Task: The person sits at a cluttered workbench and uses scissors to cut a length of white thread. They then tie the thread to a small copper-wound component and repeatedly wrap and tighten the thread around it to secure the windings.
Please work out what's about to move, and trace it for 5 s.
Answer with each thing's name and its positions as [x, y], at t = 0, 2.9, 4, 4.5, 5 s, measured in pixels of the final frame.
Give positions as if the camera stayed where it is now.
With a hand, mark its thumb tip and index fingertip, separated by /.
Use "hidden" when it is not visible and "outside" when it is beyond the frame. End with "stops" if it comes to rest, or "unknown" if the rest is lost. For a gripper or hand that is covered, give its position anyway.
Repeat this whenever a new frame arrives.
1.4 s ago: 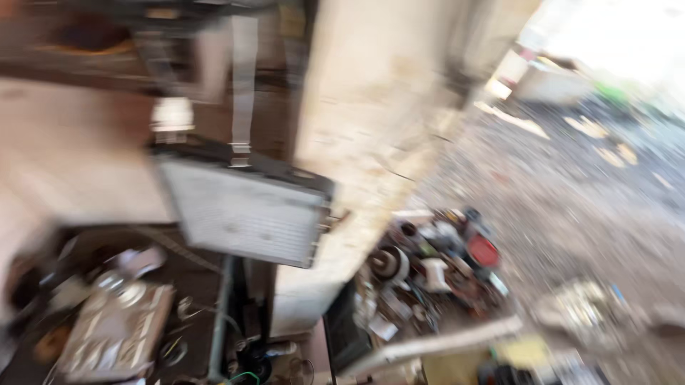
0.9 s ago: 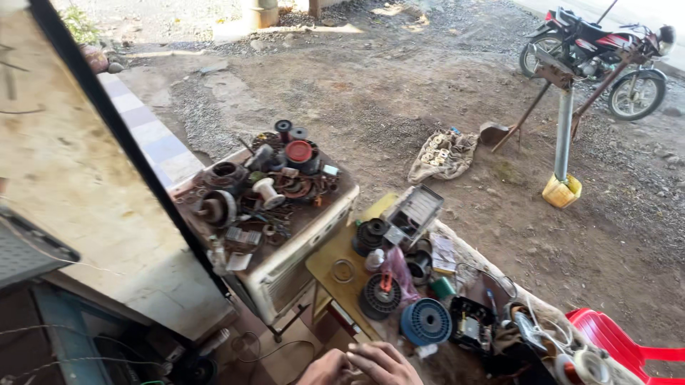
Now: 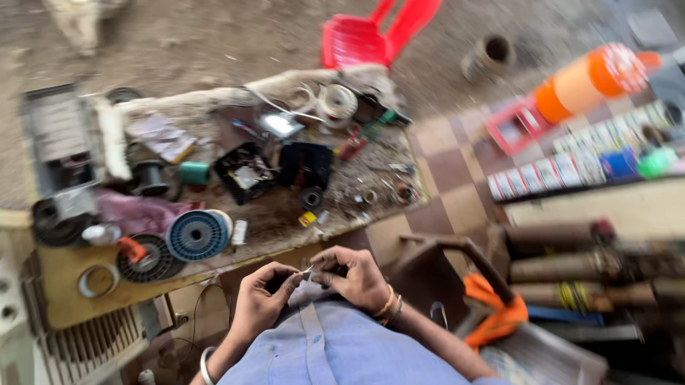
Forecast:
short scrap of white thread: [307, 272] hidden [420, 241] [394, 250] [389, 257]
left hand: [299, 277]/[299, 273] [346, 307]/[349, 324] [425, 258]/[424, 253] [400, 250]/[400, 244] [394, 259]/[392, 257]
right hand: [314, 277]/[313, 261] [429, 219]/[429, 217] [427, 252]/[425, 254] [422, 185]/[422, 182] [409, 185]/[411, 180]

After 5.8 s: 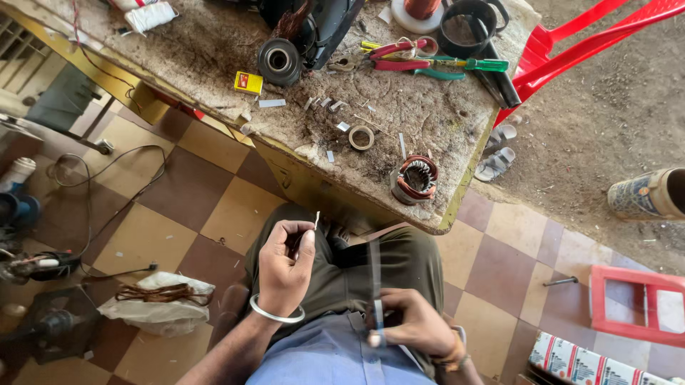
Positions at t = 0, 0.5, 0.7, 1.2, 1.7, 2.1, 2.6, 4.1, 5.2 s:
metal scissors with blue handles: [377, 299] [339, 279] [339, 275] [339, 278] [347, 281] [372, 281] [487, 295] [454, 147] [454, 147]
spool of white thread: [150, 17] [150, 17] [150, 17] [150, 17] [150, 17] [150, 17] [159, 8] [320, 241] [296, 378]
short scrap of white thread: [317, 221] [332, 236] [331, 239] [327, 242] [356, 228] hidden hidden hidden hidden
left hand: [313, 231]/[314, 227] [322, 245]/[324, 240] [324, 250]/[325, 246] [318, 252]/[321, 253] [311, 248]/[315, 246] [263, 171]/[257, 194] outside [309, 297]/[344, 289] outside
right hand: [372, 342]/[373, 326] [339, 327]/[359, 307] [342, 320]/[365, 300] [343, 324]/[366, 311] [340, 330]/[343, 311] [371, 312]/[387, 298] [462, 305]/[465, 303] [340, 362]/[343, 309] outside

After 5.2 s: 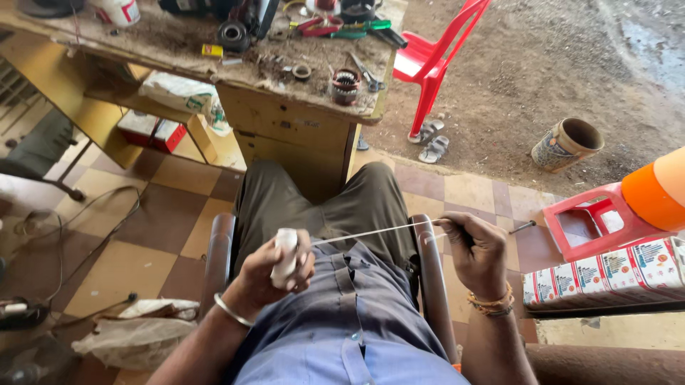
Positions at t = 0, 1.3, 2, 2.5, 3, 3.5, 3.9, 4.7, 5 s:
metal scissors with blue handles: [366, 73] [366, 73] [366, 73] [366, 73] [366, 73] [366, 73] [366, 73] [363, 66] [382, 89]
spool of white thread: [285, 258] [204, 259] [110, 307] [53, 320] [69, 286] [83, 255] [200, 225] [269, 226] [259, 216]
long length of white thread: [375, 232] [432, 243] [355, 273] [256, 298] [324, 288] [323, 251] [328, 249] [350, 245] [342, 244]
left hand: [282, 238]/[307, 249] [214, 283]/[232, 281] [113, 313]/[156, 268] [105, 265]/[105, 258] [125, 243]/[126, 244] [133, 215]/[141, 220] [220, 209]/[225, 218] [271, 210]/[292, 216] [250, 203]/[281, 196]
right hand: [445, 221]/[443, 219] [645, 238]/[633, 232] outside unknown

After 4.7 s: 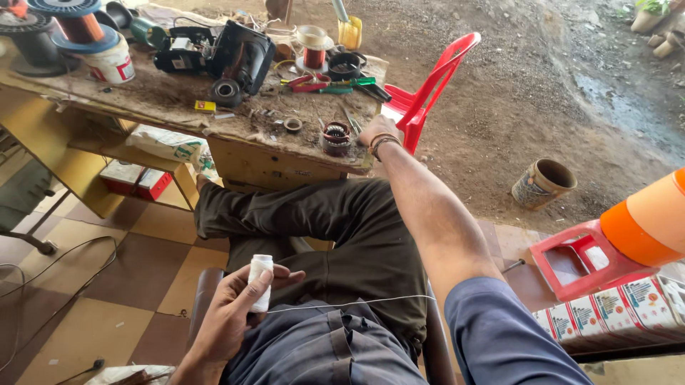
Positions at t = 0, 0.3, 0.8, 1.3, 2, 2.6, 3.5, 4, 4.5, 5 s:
metal scissors with blue handles: [352, 121] [371, 141] [441, 193] [323, 332] [319, 332] [319, 340] [321, 329] [321, 321] [324, 319] [400, 184]
spool of white thread: [260, 283] [244, 275] [232, 270] [262, 270] [270, 282] [255, 279] [286, 293] [304, 301] [305, 298] [263, 270]
long length of white thread: [348, 304] [342, 303] [336, 306] [360, 304] [358, 304] [358, 304] [368, 302] [378, 303] [382, 302] [339, 304]
left hand: [264, 269]/[285, 274] [243, 264]/[275, 254] [224, 254]/[268, 235] [244, 254]/[298, 236] [252, 268]/[301, 249] [233, 261]/[289, 241] [273, 281]/[309, 273] [304, 297]/[321, 293] [303, 293]/[320, 292] [276, 257]/[283, 270]
right hand: [352, 133]/[369, 125] [354, 159]/[375, 155] [408, 211]/[393, 211] outside/[331, 384] outside/[324, 380] outside outside/[316, 374] outside/[312, 365] outside/[308, 355] [377, 193]/[375, 198]

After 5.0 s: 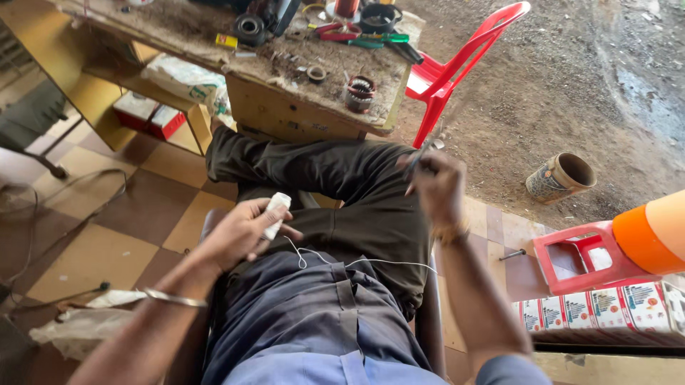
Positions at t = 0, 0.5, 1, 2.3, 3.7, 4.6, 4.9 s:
metal scissors with blue handles: [426, 148] [383, 70] [377, 75] [378, 83] stops
spool of white thread: [275, 214] [194, 53] [204, 31] [203, 38] stops
long length of white thread: [359, 261] [359, 261] [359, 261] [325, 259] [340, 247] [343, 253] [340, 259]
left hand: [289, 203]/[294, 218] [227, 41]/[206, 57] outside [296, 216]/[292, 215] [318, 232]/[311, 215] [314, 233]/[315, 223] [319, 237]/[323, 223]
right hand: [402, 153]/[398, 158] [369, 97]/[395, 95] [387, 103]/[396, 98] [300, 211]/[295, 205] [324, 245]/[323, 237] [326, 243]/[323, 237] [340, 230]/[334, 231]

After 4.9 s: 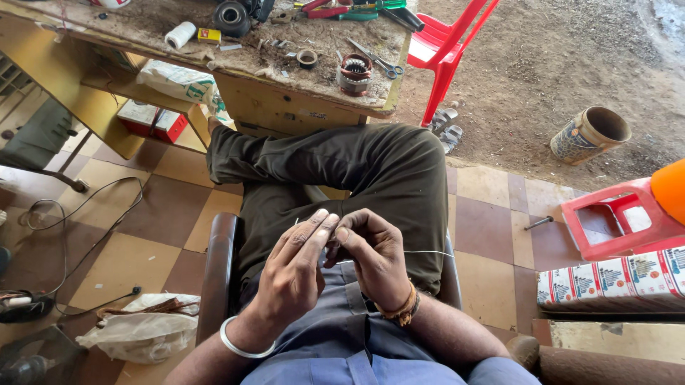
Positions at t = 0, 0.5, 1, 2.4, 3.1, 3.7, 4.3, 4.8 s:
long length of white thread: [348, 260] [348, 257] [345, 240] [338, 249] [337, 244] [347, 259] [341, 263] [337, 258]
left hand: [320, 242]/[322, 229] [313, 229]/[306, 218] [315, 221]/[326, 221] [317, 225]/[323, 230] [322, 231]/[327, 232] [326, 244]/[323, 229] [319, 244]/[319, 231] [324, 238]/[322, 229]
right hand: [344, 231]/[338, 232] [345, 222]/[340, 219] [321, 237]/[320, 234] [327, 252]/[319, 241] [325, 252]/[316, 248] [338, 238]/[337, 233] [339, 239]/[335, 235] [340, 232]/[333, 237]

